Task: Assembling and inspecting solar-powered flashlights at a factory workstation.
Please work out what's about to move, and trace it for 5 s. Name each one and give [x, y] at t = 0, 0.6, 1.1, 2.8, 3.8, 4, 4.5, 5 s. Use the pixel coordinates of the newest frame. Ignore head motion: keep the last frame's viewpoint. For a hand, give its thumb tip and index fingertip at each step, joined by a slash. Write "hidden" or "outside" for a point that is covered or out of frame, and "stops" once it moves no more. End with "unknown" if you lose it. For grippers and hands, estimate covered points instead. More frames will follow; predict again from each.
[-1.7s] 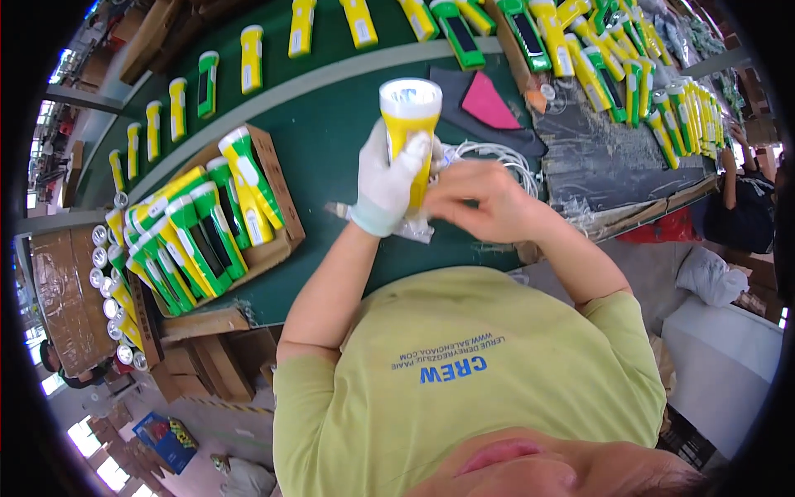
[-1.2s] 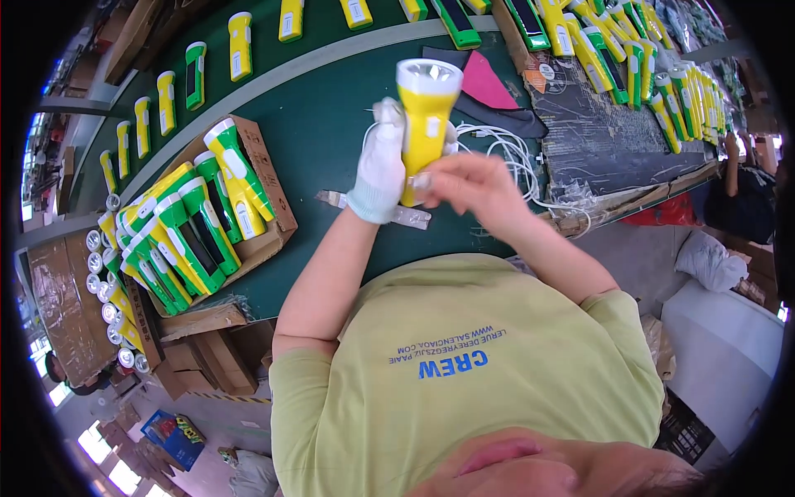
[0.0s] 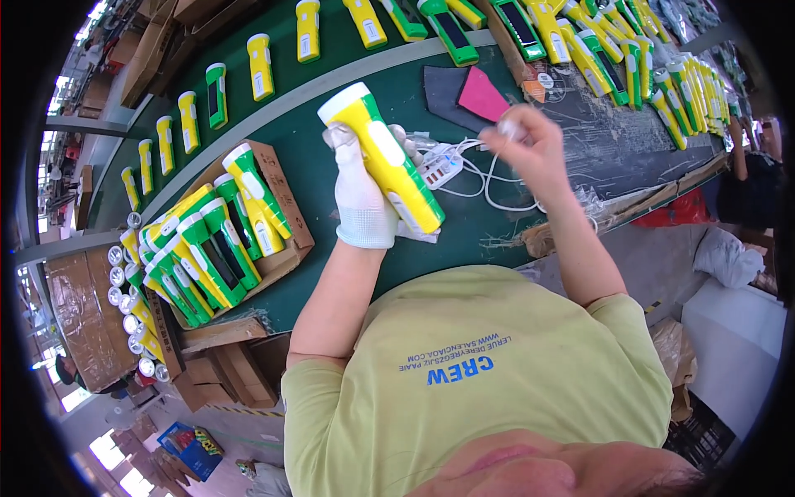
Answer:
yellow and green solar flashlight: [383, 159] [611, 30] [617, 47] stops
yellow and green solar flashlight: [364, 19] [364, 19] [364, 19] [384, 136] [389, 123] [411, 134] [409, 166] [408, 166]
white charging cable with plug: [508, 129] [631, 64] [585, 98] [488, 116] [430, 243] [414, 197] [436, 141] [445, 157]
left hand: [324, 129]/[384, 126] [384, 109]/[386, 101] [384, 37]/[345, 27] [379, 107]/[404, 111] [376, 92]/[395, 88] [376, 105]/[414, 104] [386, 130]/[417, 125] [425, 148]/[403, 122]
right hand: [482, 142]/[497, 132] [604, 62]/[617, 63] [567, 102]/[583, 93] [475, 142]/[479, 94] [436, 244]/[421, 245] [430, 208]/[417, 203] [443, 136]/[437, 133] [452, 148]/[446, 145]

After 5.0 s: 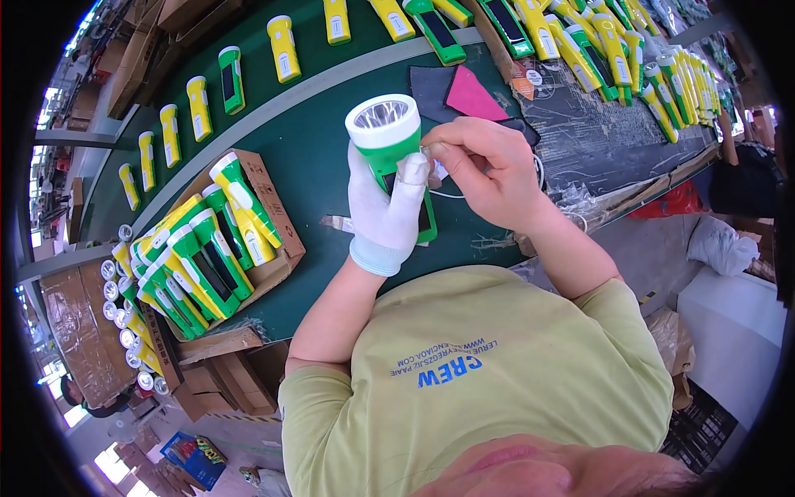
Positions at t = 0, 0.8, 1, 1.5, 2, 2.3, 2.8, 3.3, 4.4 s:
yellow and green solar flashlight: [397, 168] [648, 44] [579, 27] hidden hidden hidden hidden hidden hidden
yellow and green solar flashlight: [337, 16] [337, 16] [337, 16] [337, 16] outside outside [438, 140] [324, 136] [339, 94]
white charging cable with plug: [435, 159] [665, 101] [591, 66] [564, 116] [523, 125] [534, 114] [511, 99] [442, 112] [406, 157]
left hand: [414, 151]/[391, 124] [360, 134]/[378, 106] [360, 89]/[366, 81] [354, 37]/[333, 24] [376, 31]/[362, 10] [334, 25]/[329, 22] [369, 144]/[400, 127] [331, 106]/[362, 107] [345, 98]/[397, 95]
right hand: [442, 150]/[436, 146] [572, 80]/[573, 65] [580, 68]/[601, 57] [548, 99]/[563, 83] [506, 114]/[513, 95] [511, 110]/[514, 95] [478, 118]/[467, 86] [455, 110]/[441, 104] [419, 152]/[406, 156]

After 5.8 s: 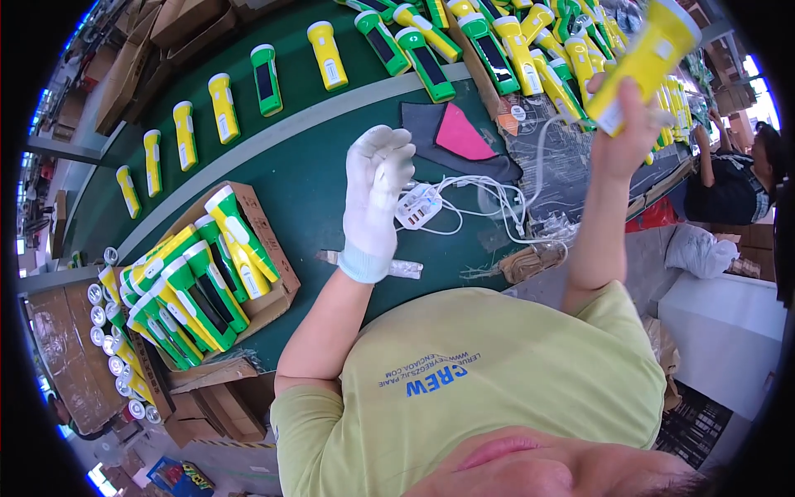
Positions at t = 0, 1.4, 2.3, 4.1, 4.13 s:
yellow and green solar flashlight: [327, 55] [404, 184] [373, 176] [426, 241] [421, 221]
white charging cable with plug: [599, 102] [466, 132] [397, 186] [428, 217] [424, 195]
left hand: [396, 164]/[388, 131] [358, 187]/[361, 175] [382, 157]/[377, 146] [468, 270]/[461, 217] [459, 241]/[447, 195]
right hand: [591, 86]/[575, 74] [444, 158]/[434, 124] [407, 210]/[398, 206] [431, 252]/[444, 212] [422, 215]/[435, 187]

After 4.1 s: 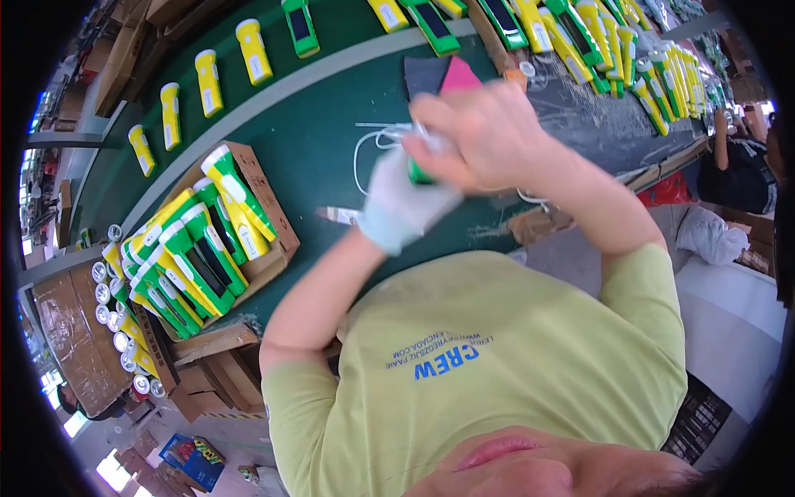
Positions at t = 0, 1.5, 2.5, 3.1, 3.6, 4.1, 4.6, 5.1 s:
yellow and green solar flashlight: [421, 159] [496, 25] hidden hidden hidden hidden hidden hidden
yellow and green solar flashlight: [299, 25] [299, 25] [334, 11] [441, 137] [367, 136] [369, 113] [395, 130] [384, 148]
white charging cable with plug: [426, 137] hidden [541, 87] [472, 105] [420, 146] [412, 210] [420, 156] [412, 129]
left hand: [465, 189]/[452, 141] [382, 96]/[391, 81] [304, 37]/[331, 34] [448, 161]/[426, 115] [347, 109]/[376, 109] [377, 89]/[385, 84] [367, 111]/[408, 109] [381, 129]/[388, 116]
right hand: [424, 156]/[438, 128] [517, 84]/[500, 67] [523, 84]/[528, 76] [445, 117]/[450, 87] [433, 152]/[424, 141] [420, 220]/[409, 217] [429, 149]/[417, 152] [434, 134]/[429, 130]

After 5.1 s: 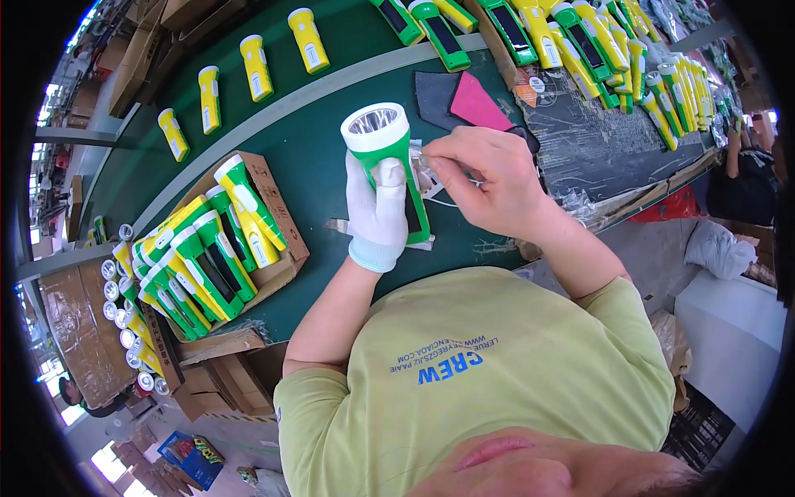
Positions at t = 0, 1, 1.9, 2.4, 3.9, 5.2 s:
yellow and green solar flashlight: [391, 171] [392, 155] [609, 36] [635, 45] hidden hidden
yellow and green solar flashlight: [210, 99] [210, 99] [210, 99] [223, 81] [450, 147] [376, 143]
white charging cable with plug: [420, 152] [460, 199] [618, 83] [642, 58] [511, 114] [405, 268]
left hand: [389, 151]/[396, 137] [370, 130]/[381, 128] [362, 119]/[362, 105] [244, 75]/[227, 68] [434, 173]/[418, 120] [377, 111]/[394, 109]
right hand: [441, 157]/[436, 152] [442, 205]/[459, 173] [597, 69]/[601, 75] [638, 55]/[651, 59] [457, 132]/[460, 107] [424, 262]/[409, 260]

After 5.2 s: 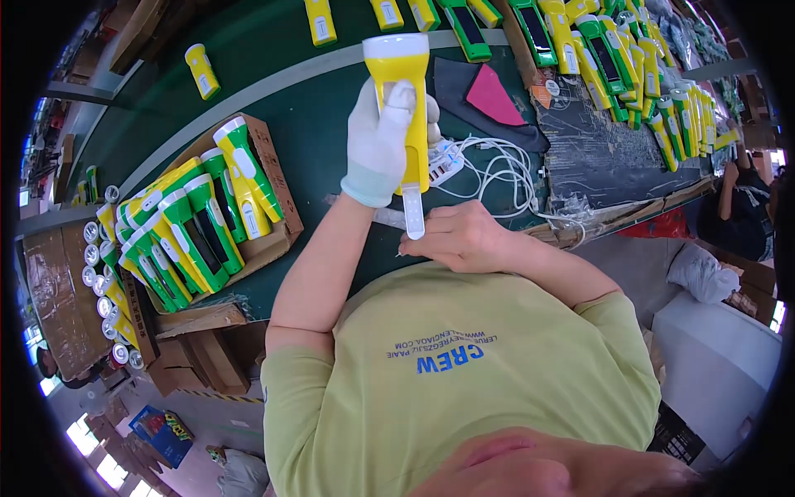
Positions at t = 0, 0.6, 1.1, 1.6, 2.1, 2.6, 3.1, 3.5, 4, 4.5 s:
yellow and green solar flashlight: [402, 114] [418, 156] [416, 176] [523, 45] [659, 66] hidden hidden hidden hidden hidden
yellow and green solar flashlight: [248, 168] [248, 168] [248, 168] [248, 168] [241, 160] [399, 162] [441, 142] [371, 135] [403, 122] [399, 119]
white charging cable with plug: [405, 251] [438, 134] [438, 148] [587, 89] [649, 72] [496, 199] [519, 126] [493, 123] [425, 154] [406, 260]
left hand: [402, 84]/[416, 86] [390, 119]/[429, 119] [355, 118]/[439, 123] [408, 131]/[402, 98] [268, 167]/[218, 153] [417, 172]/[428, 121] [430, 160]/[420, 118] [353, 96]/[387, 104] [415, 114]/[407, 100] [404, 94]/[414, 91]
right hand: [425, 247]/[410, 243] [450, 134]/[445, 129] [456, 137]/[451, 131] [550, 129]/[548, 92] [642, 58]/[653, 65] [475, 175]/[474, 122] [477, 152]/[472, 114] [506, 127]/[490, 113] [429, 170]/[419, 163] [427, 253]/[414, 253]

